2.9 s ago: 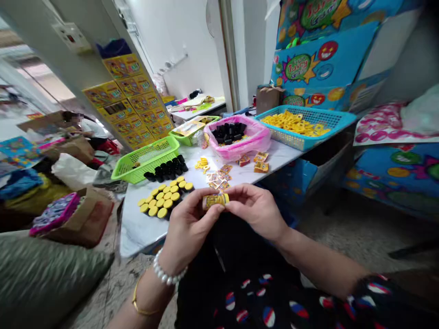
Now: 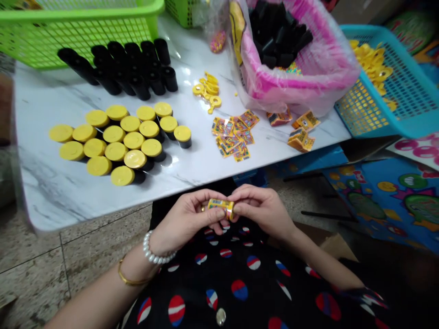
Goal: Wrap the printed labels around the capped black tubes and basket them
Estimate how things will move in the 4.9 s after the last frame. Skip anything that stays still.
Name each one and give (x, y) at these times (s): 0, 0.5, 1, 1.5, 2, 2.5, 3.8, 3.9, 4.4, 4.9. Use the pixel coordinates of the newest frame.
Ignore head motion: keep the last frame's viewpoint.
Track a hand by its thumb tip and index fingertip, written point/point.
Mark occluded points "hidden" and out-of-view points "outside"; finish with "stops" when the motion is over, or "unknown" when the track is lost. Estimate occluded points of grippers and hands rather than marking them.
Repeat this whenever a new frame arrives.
yellow-capped tube with printed label: (222, 208) (169, 87) outside outside outside outside hidden hidden hidden hidden
black tube with yellow cap: (183, 136) (183, 136) (183, 136) (181, 151) (189, 167) stops
yellow printed label sleeve: hidden hidden hidden hidden hidden hidden (216, 212) (215, 211) (207, 216) (198, 217)
right hand: (231, 216)/(229, 203) (124, 31)/(132, 33) (200, 78)/(202, 86) (183, 161)/(183, 156) (218, 134)/(216, 133) (222, 124)/(222, 121) (217, 211)/(221, 203) (217, 213)/(220, 201) (208, 217)/(218, 219) (222, 169)/(224, 155)

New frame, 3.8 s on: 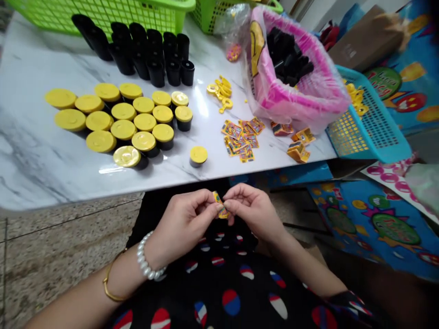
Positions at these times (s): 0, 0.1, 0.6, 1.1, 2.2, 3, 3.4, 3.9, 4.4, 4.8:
black tube with yellow cap: (198, 156) (198, 156) (198, 156) (198, 156) (198, 156) (198, 156) (201, 157) (202, 202) (208, 198) (203, 196)
yellow printed label sleeve: (220, 207) (219, 205) (210, 210) (202, 209) (194, 198) (181, 207) (184, 211) (183, 203) (185, 200) (186, 199)
left hand: (221, 205)/(218, 218) (215, 210)/(212, 225) (204, 207)/(202, 214) (192, 203)/(191, 219) (181, 212)/(182, 213) (178, 210)/(178, 211) (175, 208)/(175, 218) (180, 198)/(178, 207) (180, 197)/(179, 204) (184, 197)/(183, 202)
right hand: (222, 205)/(225, 198) (222, 206)/(222, 197) (213, 210)/(221, 214) (234, 162)/(236, 149) (190, 204)/(192, 202) (189, 209)/(191, 205) (203, 166)/(201, 152) (206, 203)/(204, 189) (214, 202)/(211, 187) (208, 205)/(209, 190)

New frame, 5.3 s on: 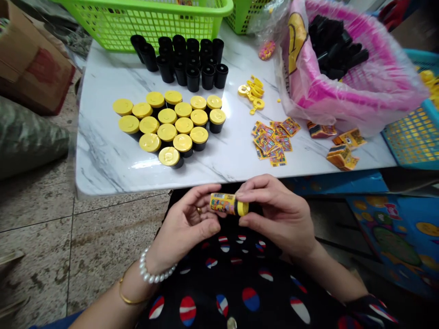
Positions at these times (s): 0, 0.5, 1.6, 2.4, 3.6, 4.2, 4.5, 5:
black tube with yellow cap: (230, 205) (224, 206) (231, 209) (234, 212) (187, 1) stops
yellow printed label sleeve: (222, 204) (219, 205) (229, 210) (233, 211) (186, 2) stops
yellow printed label sleeve: hidden hidden hidden hidden hidden hidden (264, 141) (235, 194)
left hand: (223, 221)/(219, 191) (231, 217)/(227, 198) (237, 218)/(235, 203) (235, 201)/(236, 204) unknown
right hand: (240, 218)/(240, 199) (243, 217)/(237, 210) (244, 206)/(239, 201) (243, 219)/(240, 208) outside (261, 137)/(261, 132) (267, 136)/(268, 139) (235, 193)/(232, 177)

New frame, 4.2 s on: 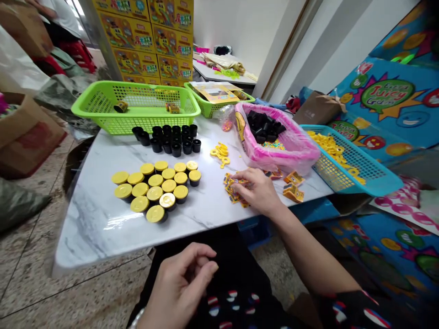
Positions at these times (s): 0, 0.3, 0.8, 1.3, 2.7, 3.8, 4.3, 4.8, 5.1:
black tube with yellow cap: (180, 194) (180, 194) (180, 194) (180, 194) (180, 194) (204, 210) (211, 226) (208, 232) (208, 234)
yellow printed label sleeve: hidden (233, 190) (214, 240) (212, 239) (199, 246) (177, 261) (190, 242) stops
left hand: (214, 262)/(216, 263) (212, 255)/(212, 254) (207, 241)/(207, 253) (199, 248)/(202, 247) (189, 255)/(194, 251) (174, 259)/(173, 266) (186, 240)/(187, 244) (184, 237)/(186, 238) (187, 237)/(189, 240)
right hand: (231, 187)/(231, 183) (235, 186)/(236, 188) (212, 239)/(211, 225) (211, 232)/(214, 247) (199, 242)/(202, 241) (204, 212)/(201, 197) (215, 228)/(212, 219) (211, 230)/(209, 224) (208, 241)/(212, 225)

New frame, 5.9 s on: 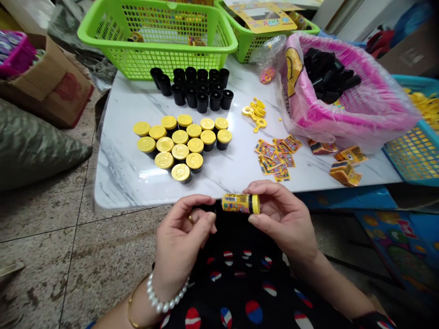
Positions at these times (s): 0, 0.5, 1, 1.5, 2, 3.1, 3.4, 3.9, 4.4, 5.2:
black tube with yellow cap: (242, 204) (229, 222) (234, 232) (228, 218) (233, 221) (237, 227) (236, 223) (230, 223) (233, 222) (230, 223)
yellow printed label sleeve: (235, 203) (224, 221) (229, 231) (226, 218) (230, 220) (236, 225) (236, 221) (228, 222) stops
left hand: (217, 213)/(211, 200) (237, 230)/(236, 213) (240, 233)/(245, 222) (241, 222)/(239, 213) (245, 231)/(242, 216) (237, 210)/(242, 218) (238, 215)/(234, 221) (239, 221)/(235, 215) (243, 244)/(232, 200) (248, 239)/(234, 221)
right hand: (249, 217)/(253, 196) (241, 240)/(241, 217) (244, 225)/(242, 227) (240, 234)/(238, 211) (247, 233)/(243, 214) (243, 242)/(239, 239) (248, 228)/(251, 215) (241, 240)/(244, 224) (245, 235)/(246, 217) (244, 233)/(240, 217)

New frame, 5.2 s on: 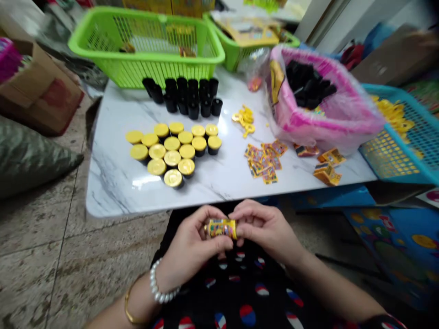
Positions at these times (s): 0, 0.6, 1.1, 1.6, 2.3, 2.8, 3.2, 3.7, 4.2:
black tube with yellow cap: (222, 228) (203, 47) (188, 56) (188, 56) (188, 56) (188, 56) hidden hidden hidden
yellow printed label sleeve: (221, 228) (200, 47) (188, 56) (188, 56) (188, 56) (188, 56) hidden hidden hidden
yellow printed label sleeve: hidden hidden hidden (252, 158) (233, 189) (202, 245) (208, 233) (209, 231) (214, 232)
right hand: (234, 237)/(230, 222) (207, 49)/(204, 28) (254, 152)/(256, 154) (252, 150)/(252, 154) (239, 184)/(232, 185) (231, 221)/(233, 209) (205, 242)/(212, 242) (208, 232)/(212, 234) (213, 230)/(219, 242)

